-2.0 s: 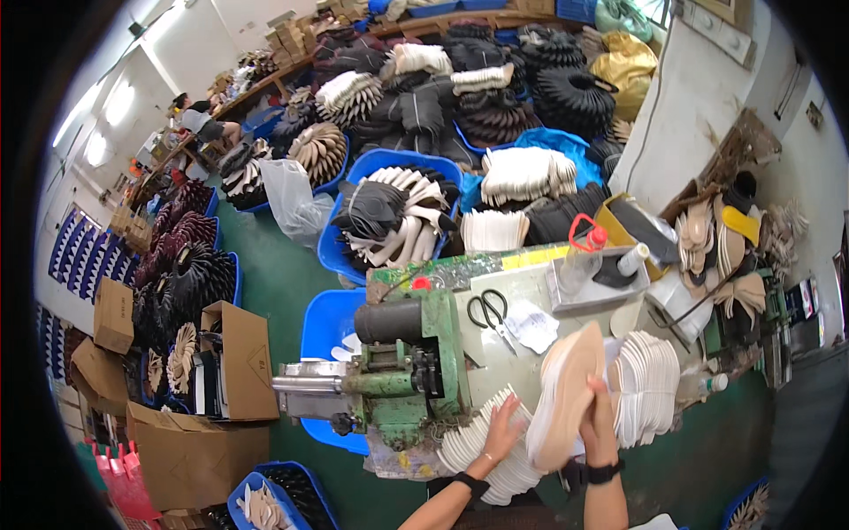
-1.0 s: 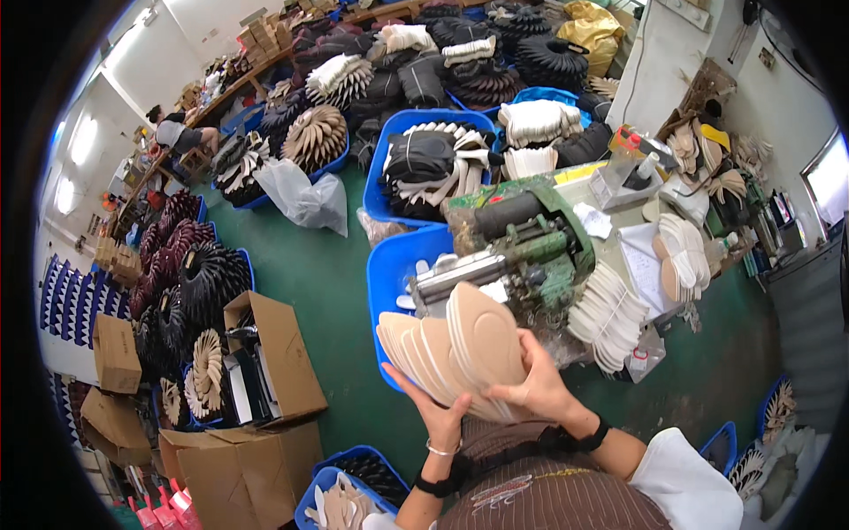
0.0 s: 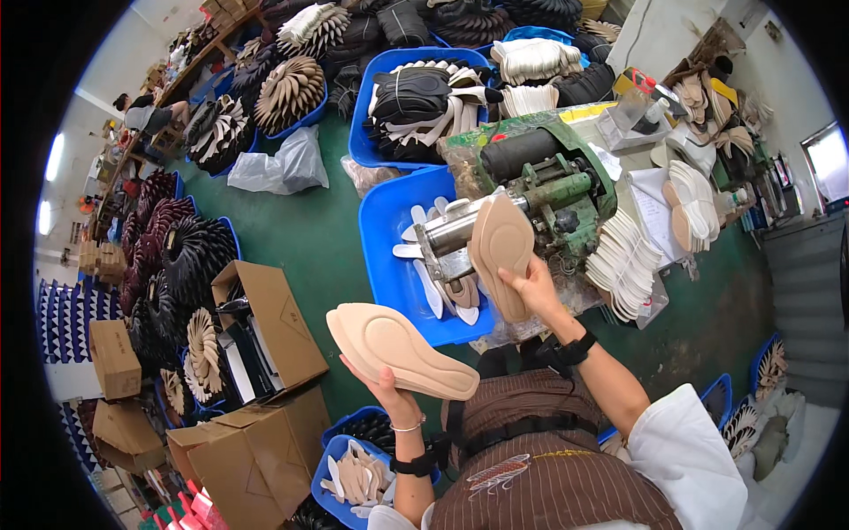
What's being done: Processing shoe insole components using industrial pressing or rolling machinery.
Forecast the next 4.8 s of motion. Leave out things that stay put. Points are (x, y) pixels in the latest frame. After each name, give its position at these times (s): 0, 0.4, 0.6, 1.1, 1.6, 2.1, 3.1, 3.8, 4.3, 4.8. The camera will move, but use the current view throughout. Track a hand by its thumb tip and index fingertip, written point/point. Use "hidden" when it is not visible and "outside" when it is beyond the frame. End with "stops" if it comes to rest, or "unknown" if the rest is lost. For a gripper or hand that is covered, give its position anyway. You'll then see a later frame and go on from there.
stack of beige insoles: (398, 351) (413, 348) (411, 353) (429, 326) (409, 347) (415, 354) (447, 314) (403, 361) (429, 365) (436, 317)
left hand: (385, 372)/(351, 351) (403, 369)/(365, 346) (405, 371)/(363, 348) (448, 351)/(379, 344) (403, 353)/(365, 347) (405, 363)/(369, 348) (460, 346)/(405, 315) (372, 390)/(399, 329) (409, 394)/(436, 331) (464, 345)/(437, 322)
right hand: (502, 273)/(502, 256) (502, 296)/(505, 276) (498, 304)/(494, 293) (459, 371)/(468, 317) (511, 322)/(514, 298) (502, 300)/(507, 272) (477, 349)/(490, 300) (509, 292)/(511, 265) (501, 290)/(496, 284) (468, 356)/(473, 323)

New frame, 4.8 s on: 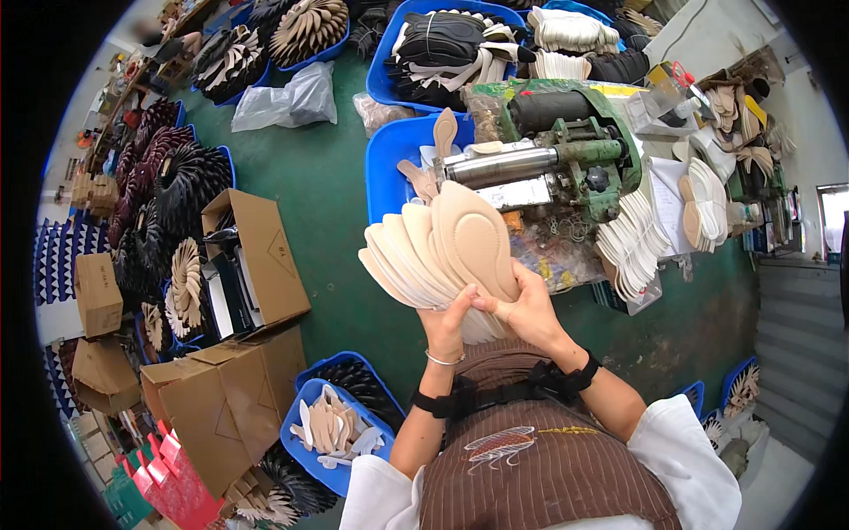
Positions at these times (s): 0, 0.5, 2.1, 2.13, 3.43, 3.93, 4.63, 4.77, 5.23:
stack of beige insoles: (444, 254) (477, 253) (440, 276) (439, 276) (452, 261) (448, 265) (436, 279) (449, 273) hidden
left hand: (471, 288)/(443, 261) (470, 284)/(452, 258) (451, 297)/(441, 271) (456, 297)/(445, 270) (468, 278)/(462, 259) (469, 270)/(456, 256) (441, 272)/(451, 265) (452, 269)/(454, 257) (734, 321)/(752, 376)
right hand: (475, 300)/(483, 267) (523, 287)/(522, 268) (512, 228)/(501, 230) (506, 230)/(493, 232) (501, 248)/(498, 242) (498, 247)/(496, 239) (507, 222)/(505, 221) (491, 239)/(483, 232) (686, 229)/(688, 224)

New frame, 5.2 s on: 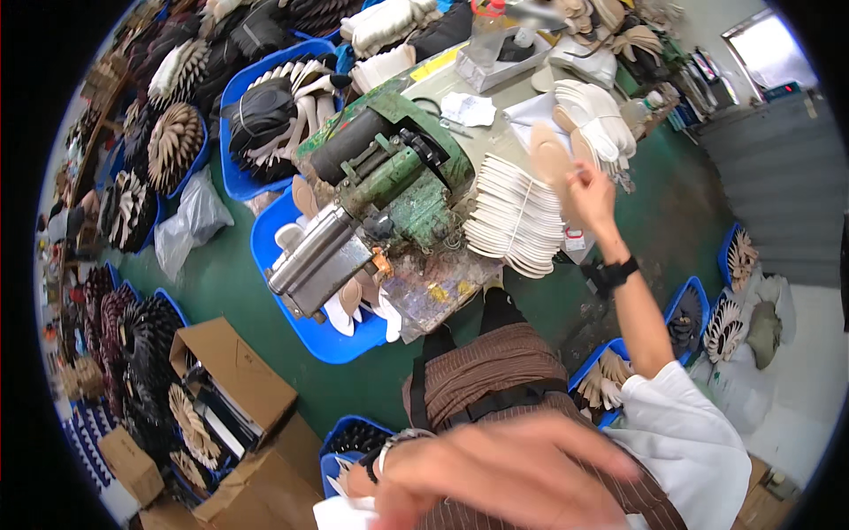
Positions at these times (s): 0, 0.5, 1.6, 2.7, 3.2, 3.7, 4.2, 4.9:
thick stack of beige insoles: (511, 220) (511, 220) (505, 216) (570, 187) (348, 343) (313, 366) (282, 385) (301, 374)
left hand: (396, 500)/(567, 498) (680, 227)/(741, 239) (526, 233)/(517, 225) (584, 220)/(485, 174) (391, 390)/(310, 356) (354, 392)/(277, 405) (284, 404)/(255, 406) (305, 398)/(268, 383)
right hand: (570, 175)/(573, 166) (514, 213)/(518, 154) (499, 202)/(498, 155) (605, 149)/(560, 145) (409, 400)/(395, 313) (361, 390)/(362, 327) (368, 294)/(365, 260) (360, 290)/(357, 283)

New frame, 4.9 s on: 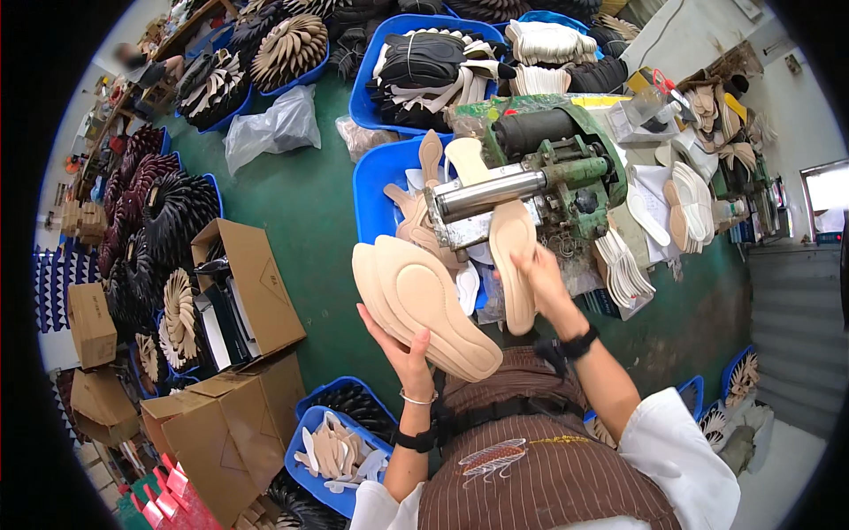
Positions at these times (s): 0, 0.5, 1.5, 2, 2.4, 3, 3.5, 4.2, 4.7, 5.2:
thick stack of beige insoles: (422, 305) (443, 278) (403, 309) (418, 308) (437, 286) (406, 300) (408, 325) (441, 300) (421, 303) (433, 306)
left hand: (426, 329)/(363, 303) (460, 317)/(381, 294) (400, 322)/(365, 304) (418, 326)/(373, 304) (443, 325)/(385, 293) (420, 332)/(389, 299) (395, 356)/(417, 307) (463, 335)/(441, 300) (448, 330)/(430, 298) (441, 336)/(434, 302)
right hand: (512, 250)/(505, 244) (473, 329)/(487, 285) (524, 279)/(531, 254) (508, 269)/(501, 264) (456, 341)/(473, 283) (516, 307)/(527, 263) (527, 279)/(533, 250) (480, 303)/(471, 287) (514, 299)/(516, 269) (513, 265)/(509, 253)

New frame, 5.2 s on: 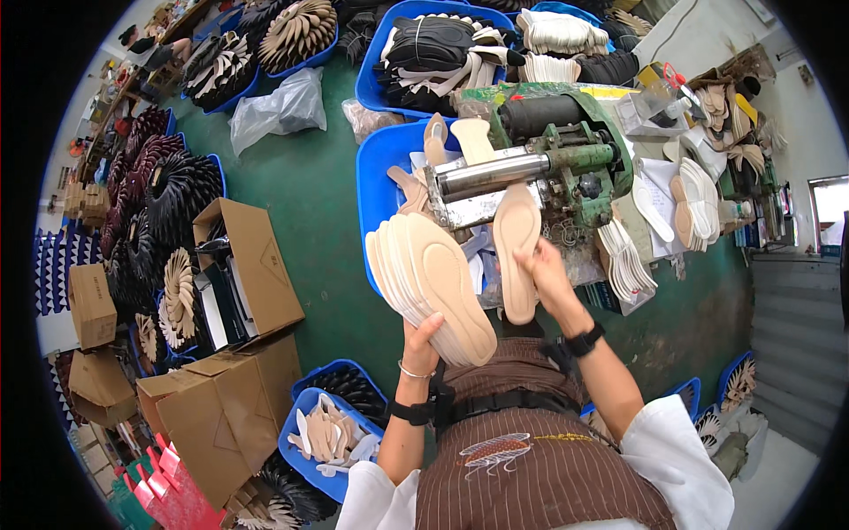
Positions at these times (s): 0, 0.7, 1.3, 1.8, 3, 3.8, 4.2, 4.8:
thick stack of beige insoles: (430, 286) (444, 281) (445, 284) (450, 280) (449, 280) hidden hidden hidden
small bundle of beige insoles: (625, 260) (625, 260) (625, 260) (625, 260) (625, 260) (625, 260) (619, 252) (704, 280)
left hand: (437, 317)/(432, 283) (471, 308)/(457, 282) (466, 300)/(459, 277) (457, 292)/(454, 274) (435, 281)/(456, 264) (450, 278)/(445, 263) (469, 293)/(458, 279) (671, 306)/(645, 273)
right hand: (514, 249)/(511, 237) (488, 282)/(490, 276) (521, 233)/(521, 228) (498, 239)/(497, 235) (508, 234)/(506, 231) (498, 242)/(497, 243) (606, 272)/(637, 238) (677, 305)/(675, 266)

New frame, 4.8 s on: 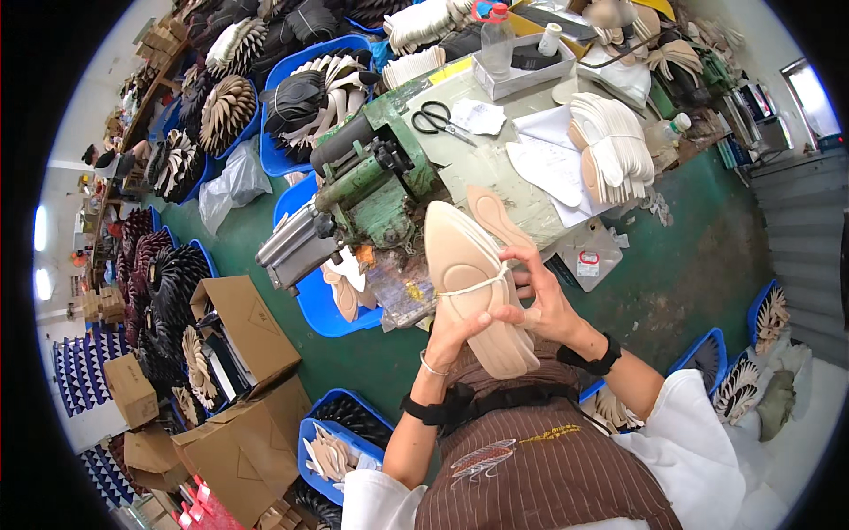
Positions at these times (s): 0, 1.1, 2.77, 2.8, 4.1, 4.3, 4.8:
small bundle of beige insoles: (478, 289) (276, 356) (239, 362) (237, 363) (243, 334) (237, 351) (248, 350)
left hand: (487, 318)/(479, 274) (321, 376)/(296, 356) (243, 371)/(266, 345) (241, 372)/(264, 344) (279, 349)/(270, 330) (263, 355)/(265, 329) (274, 364)/(281, 334)
right hand: (494, 316)/(501, 259) (335, 392)/(325, 315) (336, 295)/(343, 273) (337, 301)/(343, 279) (302, 338)/(302, 313) (348, 317)/(353, 296) (340, 302)/(344, 276)

